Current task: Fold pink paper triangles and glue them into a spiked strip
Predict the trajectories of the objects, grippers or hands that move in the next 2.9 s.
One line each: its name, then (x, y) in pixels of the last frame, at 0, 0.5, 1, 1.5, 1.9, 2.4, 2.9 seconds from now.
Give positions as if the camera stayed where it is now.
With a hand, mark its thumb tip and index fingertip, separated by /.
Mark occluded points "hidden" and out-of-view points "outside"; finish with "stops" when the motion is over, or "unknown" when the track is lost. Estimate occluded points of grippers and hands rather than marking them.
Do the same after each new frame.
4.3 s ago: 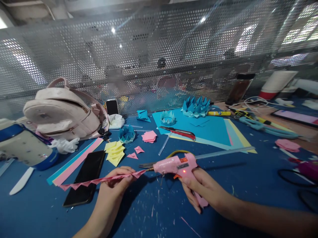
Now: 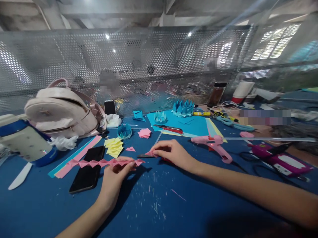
pink spiked paper strip: (103, 163) (110, 169) (114, 165) (118, 163) (118, 163) (116, 163) (114, 165)
small folded pink paper triangle: (150, 153) (157, 164) (155, 168) (155, 173) (154, 173) (153, 172) (155, 175)
left hand: (135, 161)/(134, 162) (140, 168)/(139, 169) (141, 166)/(139, 170) (143, 166)/(139, 171) (144, 167)/(140, 171) (145, 168)/(141, 172) (147, 170)/(143, 175)
right hand: (152, 151)/(150, 154) (157, 164)/(157, 164) (155, 168)/(157, 169) (153, 171)/(156, 172) (152, 173)/(155, 174) (150, 174)/(151, 172) (153, 175)/(153, 175)

